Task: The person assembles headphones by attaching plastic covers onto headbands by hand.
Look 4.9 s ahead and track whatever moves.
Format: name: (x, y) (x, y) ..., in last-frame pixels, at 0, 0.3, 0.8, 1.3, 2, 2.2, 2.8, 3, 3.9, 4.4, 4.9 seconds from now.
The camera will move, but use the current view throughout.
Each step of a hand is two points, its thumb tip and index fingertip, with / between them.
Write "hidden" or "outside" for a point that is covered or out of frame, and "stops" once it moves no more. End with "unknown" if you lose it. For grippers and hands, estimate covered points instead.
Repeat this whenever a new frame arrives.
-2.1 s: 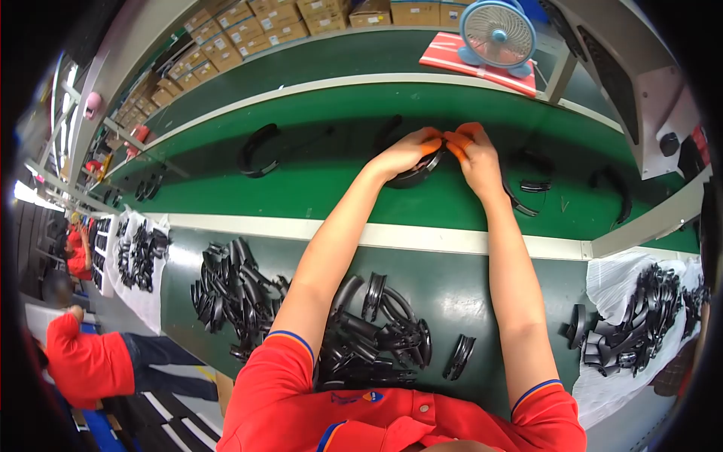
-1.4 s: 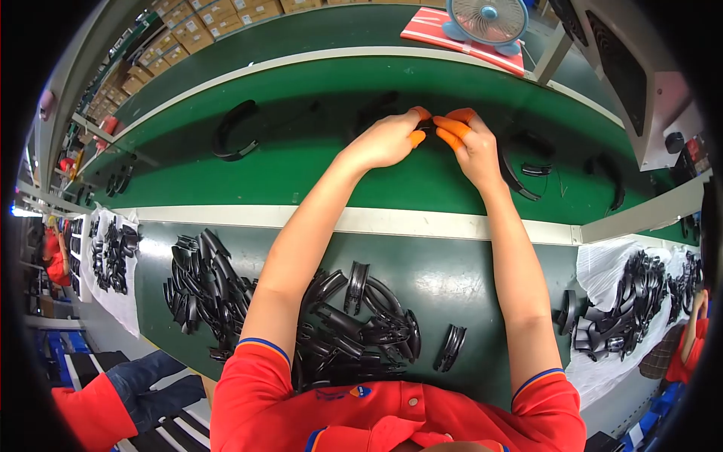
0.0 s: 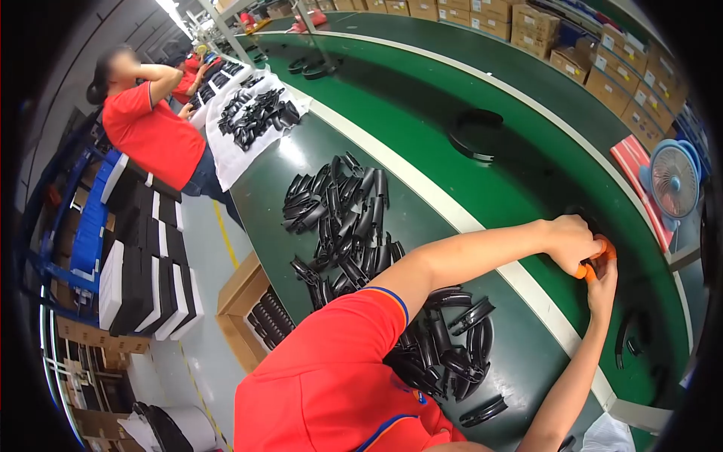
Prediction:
black plastic cover: (590, 260) (588, 260) (584, 260) (600, 287) (619, 326) stops
black headphone headband: (455, 133) (455, 133) (455, 133) (455, 133) (455, 133) (455, 133) (455, 133) (455, 133) (543, 177) (556, 188) (545, 184)
black plastic cover: hidden hidden hidden hidden hidden hidden (552, 147) (561, 175) (546, 205) stops
left hand: (579, 274)/(584, 253) (579, 277)/(583, 259) (551, 258)/(580, 237) (396, 184)/(374, 175) (425, 149)/(421, 137) (393, 155)/(381, 140) (548, 159)/(550, 143) (557, 180)/(559, 169) (557, 197)/(558, 202) (547, 211)/(544, 200) (544, 216)/(551, 197)
right hand: (586, 271)/(599, 238) (589, 270)/(597, 238) (594, 280)/(597, 264) (568, 192)/(568, 181) (584, 213)/(584, 196) (559, 216)/(561, 201) (549, 207)/(556, 196) (557, 217)/(561, 203) (563, 214)/(568, 203) (551, 220)/(558, 208) (553, 224)/(559, 206)

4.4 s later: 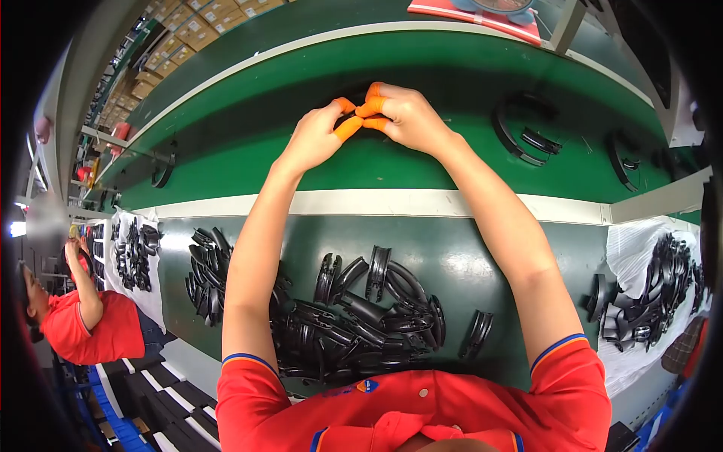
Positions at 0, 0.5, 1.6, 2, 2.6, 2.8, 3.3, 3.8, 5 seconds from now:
black headphone headband: (345, 96) (326, 105) (345, 97) (342, 152) stops
black plastic cover: (357, 120) (359, 119) (377, 128) (391, 156) stops
left hand: (359, 122)/(352, 114) (360, 130)/(352, 107) (386, 138)/(377, 109) outside/(57, 361) unknown
right hand: (368, 125)/(362, 111) (372, 128)/(366, 106) (388, 126)/(385, 118) (426, 123)/(414, 105) (406, 165)/(390, 151) (599, 141)/(562, 90) outside unknown

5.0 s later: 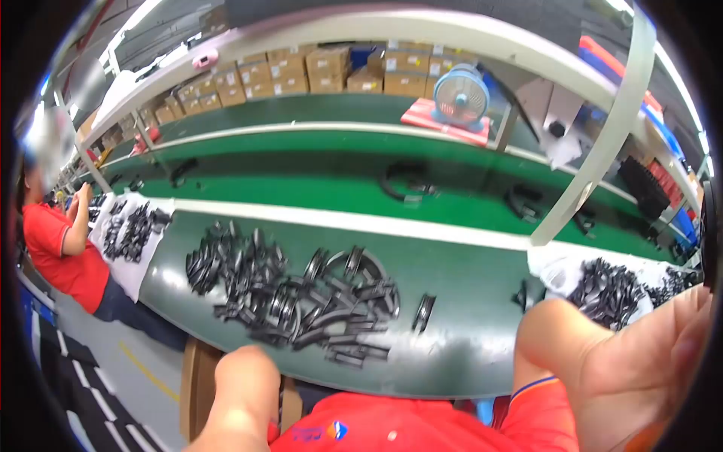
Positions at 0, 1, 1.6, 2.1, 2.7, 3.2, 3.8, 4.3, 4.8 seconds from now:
black plastic cover: (424, 313) (420, 326) (408, 312) (410, 322) stops
pile of black plastic covers: (291, 292) (291, 292) (294, 296) (288, 286) (290, 284) (297, 285) (310, 282) (328, 291) (328, 291)

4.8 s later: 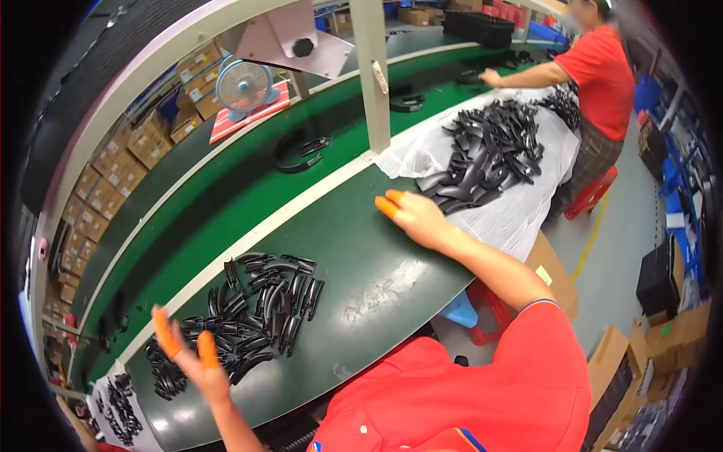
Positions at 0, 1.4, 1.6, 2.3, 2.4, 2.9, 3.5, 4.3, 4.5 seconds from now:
white foam sheet: (491, 175) (485, 151) (482, 150) (480, 144) (481, 142) (482, 139) (484, 141) (500, 156) (497, 165)
few black plastic covers: hidden (444, 195) (446, 197) (449, 186) (449, 193) (456, 178) (481, 197) (437, 208) (411, 210)
left hand: (204, 333)/(162, 313) (439, 199)/(433, 155) (447, 201)/(434, 146) (456, 204)/(453, 175) (465, 208)/(463, 175) (464, 176)/(442, 148) (488, 211)/(473, 172) (427, 211)/(443, 189) (400, 223)/(416, 198)
right hand: (399, 213)/(385, 198) (493, 161)/(490, 155) (497, 150)/(493, 142) (515, 135)/(509, 125) (515, 133)/(509, 123) (517, 127)/(513, 117) (518, 135)/(513, 126) (495, 177)/(493, 169) (482, 203)/(481, 194)

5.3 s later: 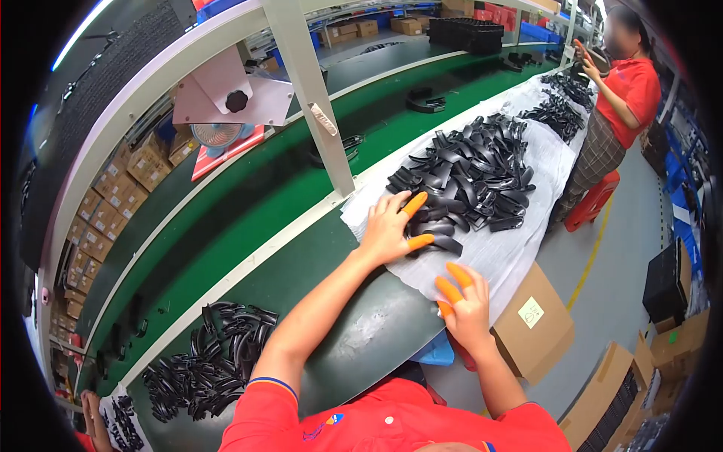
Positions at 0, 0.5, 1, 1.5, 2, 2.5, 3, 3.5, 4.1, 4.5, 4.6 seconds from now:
black headphone headband: hidden hidden (129, 329) (129, 329) (129, 329) (129, 329) (129, 329) (134, 306) hidden hidden hidden
black plastic cover: hidden hidden hidden (138, 369) (128, 362) (115, 334) (130, 316) (121, 311) (126, 312) (129, 312) (132, 310)
left hand: (428, 239)/(420, 196) (335, 273)/(330, 234) (172, 365)/(164, 354) (165, 366)/(164, 356) (156, 360)/(151, 352) (133, 328)/(136, 320) (153, 296)/(160, 298) (150, 303)/(153, 301) (155, 302)/(153, 302) (162, 305)/(153, 302) (164, 302)/(156, 299)
right hand: (439, 300)/(441, 281) (416, 312)/(409, 290) (218, 316)/(205, 310) (170, 295)/(170, 289) (162, 297)/(157, 289) (160, 294)/(158, 289) (154, 294)/(149, 291) (154, 293)/(145, 289) (156, 298)/(149, 290) (160, 300)/(148, 294) (164, 296)/(151, 290)

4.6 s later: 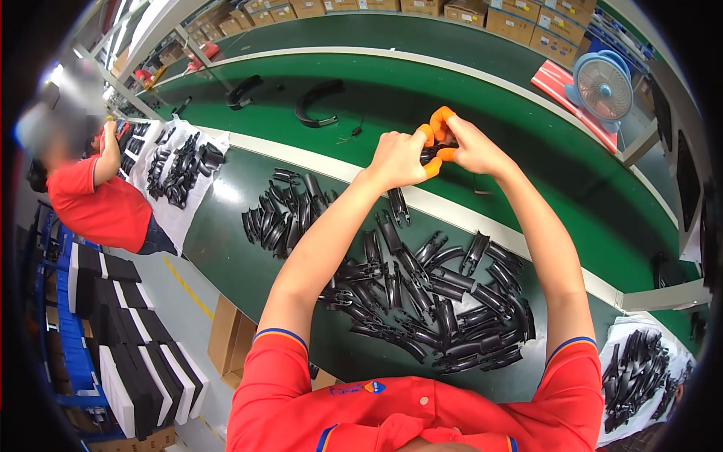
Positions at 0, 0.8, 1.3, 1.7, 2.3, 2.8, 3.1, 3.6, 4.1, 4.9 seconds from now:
black plastic cover: (435, 153) (479, 161) (479, 161) (479, 161) (479, 161) (479, 161) (479, 161) (479, 161) (479, 161) hidden
black headphone headband: (302, 105) (302, 105) (302, 105) (302, 105) (328, 116) (316, 114) (327, 125) (343, 144) (357, 161) hidden
black plastic cover: hidden (318, 178) (327, 155) (361, 119) (366, 134) (355, 131) (355, 135) (362, 141) (391, 146) hidden
left hand: (437, 163)/(424, 144) (322, 183)/(323, 171) (331, 161)/(331, 147) (368, 113)/(372, 102) (359, 132)/(374, 131) (355, 136)/(352, 127) (355, 143)/(352, 125) (359, 150)/(354, 135) (368, 148)/(354, 134) (274, 132)/(269, 121)
right hand: (444, 158)/(435, 132) (407, 151)/(395, 138) (389, 103)/(380, 94) (387, 137)/(387, 121) (387, 134)/(383, 119) (364, 135)/(359, 114) (362, 135)/(355, 115) (372, 141)/(358, 122) (408, 148)/(403, 137) (335, 88)/(334, 83)

